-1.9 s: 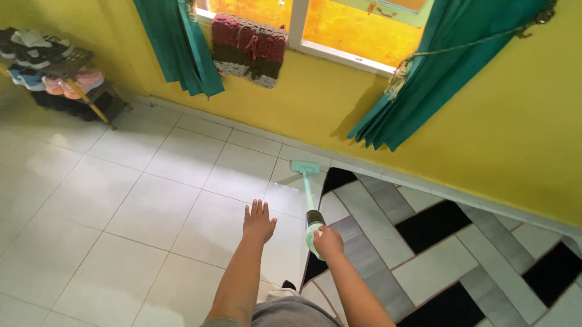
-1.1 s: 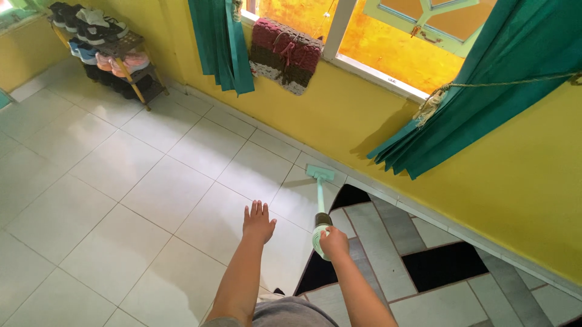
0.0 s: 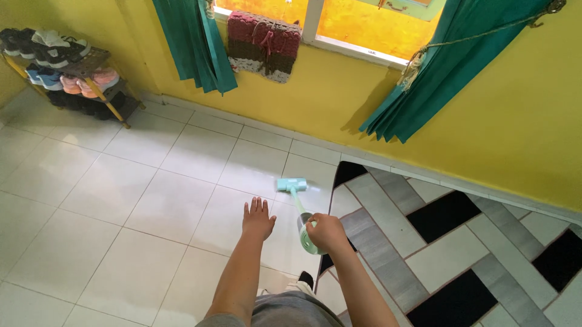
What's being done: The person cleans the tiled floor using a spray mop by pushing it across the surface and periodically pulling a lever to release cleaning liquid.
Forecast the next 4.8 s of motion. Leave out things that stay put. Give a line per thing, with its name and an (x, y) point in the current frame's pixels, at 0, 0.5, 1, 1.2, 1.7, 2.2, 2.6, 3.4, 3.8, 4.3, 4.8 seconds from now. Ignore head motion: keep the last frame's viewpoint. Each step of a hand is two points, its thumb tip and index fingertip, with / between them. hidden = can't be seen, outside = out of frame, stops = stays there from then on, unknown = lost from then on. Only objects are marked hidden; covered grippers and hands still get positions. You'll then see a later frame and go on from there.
mint green spray mop: (303, 214) (306, 205) (307, 179) (305, 170) (301, 163) (294, 172) (290, 170) (290, 167) (287, 163) (287, 160) (287, 171)
left hand: (274, 217)/(264, 200) (272, 214)/(262, 198) (274, 193)/(261, 181) (270, 187)/(255, 177) (266, 185)/(251, 176) (266, 186)/(252, 177) (264, 186)/(249, 176) (262, 186)/(247, 177) (254, 175)/(239, 165) (246, 162)/(231, 152) (247, 167)/(231, 157)
right hand: (309, 225)/(310, 222) (314, 219)/(315, 216) (317, 194)/(318, 192) (313, 182)/(315, 180) (307, 175)/(309, 174) (299, 180)/(299, 180) (298, 176)/(297, 175) (297, 176)/(297, 175) (294, 175)/(294, 173) (297, 175)/(299, 171) (298, 182)/(299, 180)

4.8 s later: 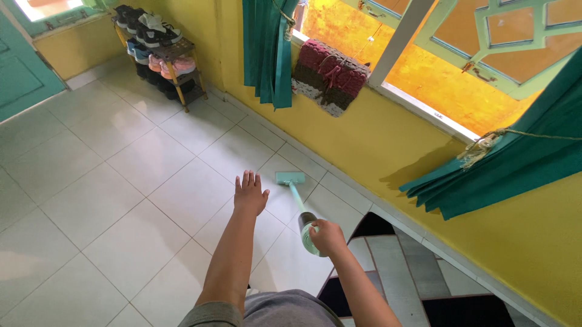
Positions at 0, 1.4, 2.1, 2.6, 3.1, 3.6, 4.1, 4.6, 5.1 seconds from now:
mint green spray mop: (304, 212) (300, 186) (288, 154) (281, 128) (275, 102) (263, 92) (260, 88) (253, 80) (244, 79)
left hand: (267, 190)/(257, 173) (259, 178)/(248, 163) (242, 150)/(231, 137) (237, 122)/(226, 112) (243, 102)/(232, 94) (242, 101)/(230, 92) (237, 99)/(225, 92) (228, 94)/(215, 88) (210, 86)/(197, 81)
right hand: (310, 229)/(313, 225) (310, 205)/(312, 201) (294, 171)/(297, 170) (291, 140)/(293, 140) (282, 109)/(283, 109) (269, 92)/(270, 93) (267, 88)/(268, 90) (261, 86)/(261, 86) (255, 90)/(257, 86)

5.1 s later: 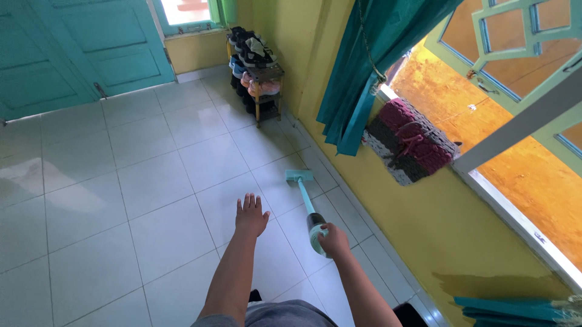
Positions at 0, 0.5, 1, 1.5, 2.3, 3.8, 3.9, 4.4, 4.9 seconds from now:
mint green spray mop: (312, 213) (299, 203) (293, 197) (301, 176) (318, 162) (293, 135) (291, 133) (285, 118) (279, 107)
left hand: (267, 211)/(258, 196) (257, 205)/(249, 189) (251, 203)/(243, 187) (257, 187)/(247, 174) (272, 176)/(260, 165) unknown
right hand: (319, 235)/(323, 226) (311, 212)/(320, 202) (307, 206)/(312, 201) (312, 184)/(316, 181) (327, 171)/(330, 169) (304, 139)/(305, 137) (301, 136)/(303, 135) (294, 122)/(296, 120) (287, 110)/(288, 109)

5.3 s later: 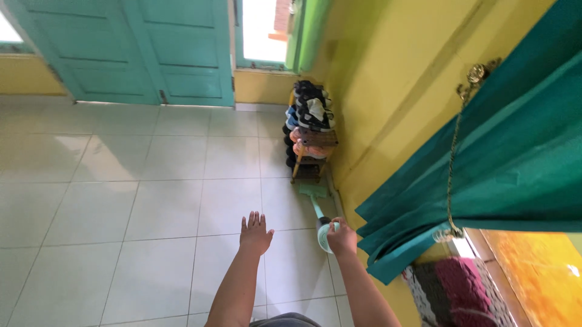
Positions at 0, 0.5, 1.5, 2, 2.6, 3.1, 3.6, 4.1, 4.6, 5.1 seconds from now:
mint green spray mop: (322, 218) (324, 215) (323, 218) (323, 214) (324, 217) (307, 234) (294, 221) (277, 207) (266, 189) (261, 171)
left hand: (271, 230)/(262, 214) (268, 226)/(257, 211) (267, 232)/(257, 216) (260, 236)/(250, 221) (258, 239)/(248, 224) (265, 239)/(256, 222) (253, 241)/(242, 226) (236, 235)/(224, 221) (212, 215)/(203, 202) (207, 202)/(198, 190)
right hand: (331, 224)/(333, 221) (330, 224)/(332, 221) (335, 212)/(337, 211) (334, 209)/(335, 208) (331, 221)/(333, 219) (323, 231)/(323, 226) (305, 219)/(305, 215) (287, 209)/(288, 206) (274, 190)/(277, 187) (271, 176)/(273, 175)

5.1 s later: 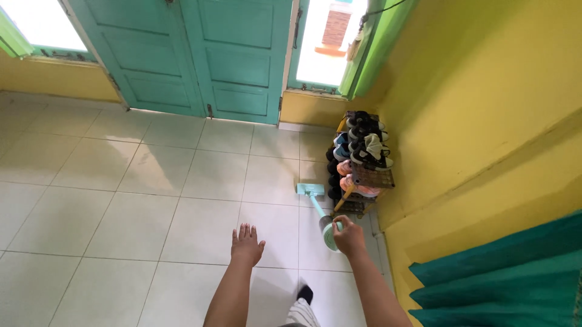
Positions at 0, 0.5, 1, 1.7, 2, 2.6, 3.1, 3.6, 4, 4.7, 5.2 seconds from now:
mint green spray mop: (323, 216) (324, 187) (328, 165) (304, 129) (297, 113) (301, 93) (293, 79) (290, 73) (293, 77) (295, 85) (294, 82)
left hand: (263, 241)/(253, 225) (281, 199)/(271, 185) (292, 178)/(282, 166) (269, 142)/(260, 133) (260, 125)/(253, 116) (253, 110)/(245, 102) (256, 104)/(248, 96) (256, 104)/(248, 97) (257, 97)/(249, 89) (261, 92)/(254, 83) (261, 93)/(253, 84)
right hand: (333, 224)/(335, 222) (329, 187)/(330, 187) (332, 172)/(333, 171) (308, 133)/(310, 134) (302, 116)/(304, 117) (308, 93)/(310, 94) (301, 70)/(301, 72) (296, 61)/(297, 63) (299, 67)/(300, 70) (302, 82)/(303, 83) (301, 78)/(301, 81)

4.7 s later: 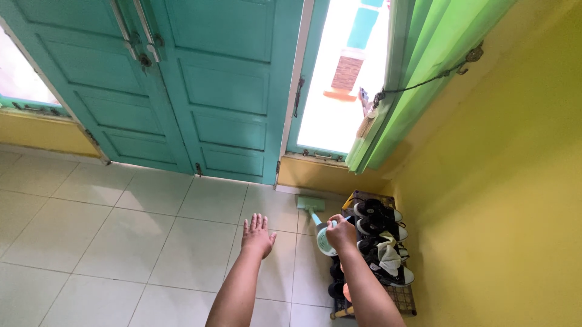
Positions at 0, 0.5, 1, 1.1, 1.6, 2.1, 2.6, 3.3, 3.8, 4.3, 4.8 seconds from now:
mint green spray mop: (320, 225) (318, 222) (318, 219) (319, 222) (317, 227) (316, 224) (317, 224) (318, 230) (310, 233) (309, 226) (304, 225)
right hand: (329, 222)/(330, 221) (328, 218)/(328, 218) (328, 216)/(329, 216) (328, 221)/(329, 220) (327, 224)/(328, 222) (326, 222)/(326, 221) (325, 223)/(326, 222) (327, 225)/(327, 225) (320, 223)/(320, 223) (318, 222)/(319, 222) (313, 221)/(314, 220)

